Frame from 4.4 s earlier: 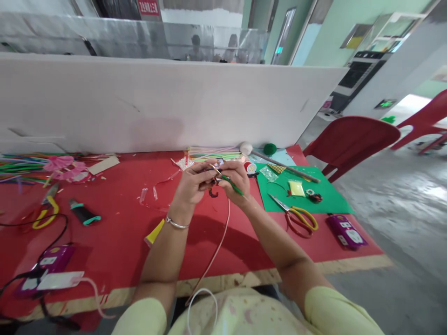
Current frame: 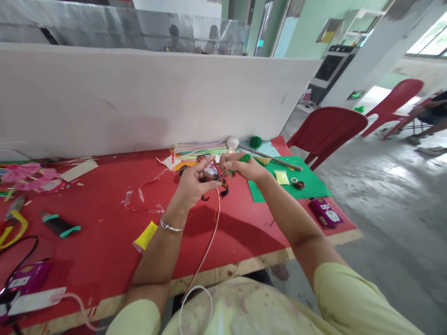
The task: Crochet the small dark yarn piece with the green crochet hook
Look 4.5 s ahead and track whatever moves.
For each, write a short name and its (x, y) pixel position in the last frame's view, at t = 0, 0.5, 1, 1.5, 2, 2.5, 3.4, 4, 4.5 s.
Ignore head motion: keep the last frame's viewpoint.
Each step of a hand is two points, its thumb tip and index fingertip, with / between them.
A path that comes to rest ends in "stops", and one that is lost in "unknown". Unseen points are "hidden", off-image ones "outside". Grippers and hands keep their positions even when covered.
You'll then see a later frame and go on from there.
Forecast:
green crochet hook: (243, 160) (246, 160) (231, 191) (250, 181) (235, 190) (243, 186) (241, 184) (244, 189) (261, 177)
small dark crocheted yarn piece: (218, 183) (217, 185) (213, 186) (213, 183) (214, 178) (210, 191) (218, 175) (211, 195) (211, 199)
left hand: (223, 184)/(216, 155) (222, 185)/(216, 157) (219, 176)/(212, 155) (216, 182)/(216, 163) (223, 176)/(219, 156) (211, 185)/(216, 165) (220, 177)/(221, 160) (212, 189)/(221, 174) (215, 196)/(222, 185)
right hand: (223, 165)/(226, 174) (224, 169)/(233, 177) (214, 188)/(217, 178) (227, 181)/(227, 184) (222, 178)/(220, 179) (226, 187)/(219, 180) (230, 170)/(221, 175) (228, 191)/(224, 181) (239, 185)/(236, 187)

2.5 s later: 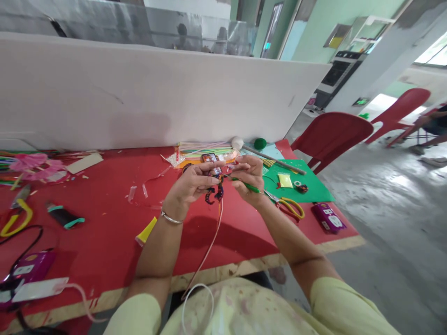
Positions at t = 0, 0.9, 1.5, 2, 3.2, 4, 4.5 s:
green crochet hook: (249, 186) (247, 184) (251, 189) (270, 177) (252, 164) (240, 195) (261, 177)
small dark crocheted yarn piece: (217, 189) (224, 174) (217, 193) (217, 197) (223, 196) (219, 187) (222, 193)
left hand: (219, 183)/(224, 164) (226, 176)/(228, 160) (220, 187)/(228, 173) (222, 194)/(229, 184) (229, 191)/(231, 182) (229, 181)/(228, 173) (226, 191)/(228, 188)
right hand: (233, 186)/(226, 180) (237, 169)/(227, 174) (235, 190)/(231, 180) (246, 184)/(243, 187) (232, 170)/(236, 181) (222, 189)/(225, 181) (237, 177)/(237, 188)

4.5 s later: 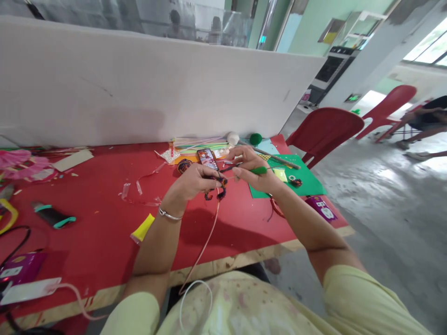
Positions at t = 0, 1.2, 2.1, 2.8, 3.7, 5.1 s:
green crochet hook: (258, 170) (247, 183) hidden (249, 182) (244, 172) (240, 188)
small dark crocheted yarn piece: (219, 188) (215, 186) (224, 180) (218, 189) (222, 180) (218, 182)
left hand: (223, 186)/(224, 182) (219, 180)/(226, 169) (227, 179)/(233, 167) (219, 184)/(227, 172) unknown
right hand: (233, 171)/(234, 182) (238, 181)/(225, 178) unknown

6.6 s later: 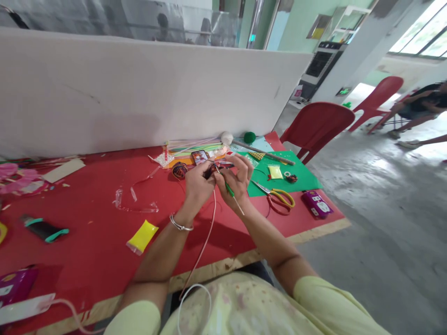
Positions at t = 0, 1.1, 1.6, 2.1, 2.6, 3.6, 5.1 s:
green crochet hook: (229, 189) (236, 174) (238, 182) (242, 172) (240, 183) (241, 171) (235, 171)
small dark crocheted yarn piece: (212, 172) (214, 176) (217, 172) (220, 176) (219, 175) (218, 182) (219, 179)
right hand: (218, 175)/(217, 173) (229, 164)/(215, 176) (225, 171)/(218, 173) (232, 159)/(223, 162) (227, 172)/(220, 175) (242, 157)/(229, 175) (235, 156)/(228, 174)

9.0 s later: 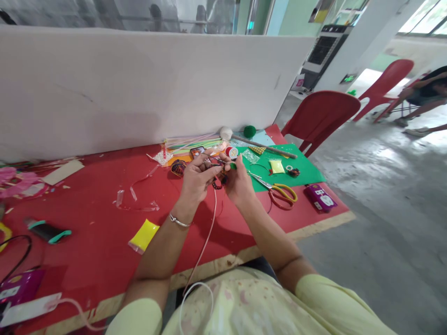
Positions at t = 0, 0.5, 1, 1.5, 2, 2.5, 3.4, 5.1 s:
green crochet hook: (238, 168) (242, 172) (239, 169) (232, 165) (244, 154) (232, 163) (238, 161) (232, 169)
left hand: (223, 169)/(215, 150) (223, 170)/(214, 148) (221, 170)/(215, 149) (220, 177)/(220, 156) (220, 180)/(221, 157) (221, 174)/(219, 154) (224, 172)/(219, 152) (220, 174)/(209, 144)
right hand: (242, 152)/(223, 165) (236, 158)/(223, 165) (240, 155)/(220, 163) (225, 151)/(222, 161) (224, 157)/(223, 166) (228, 149)/(223, 161) (232, 145)/(218, 147) (235, 152)/(218, 164)

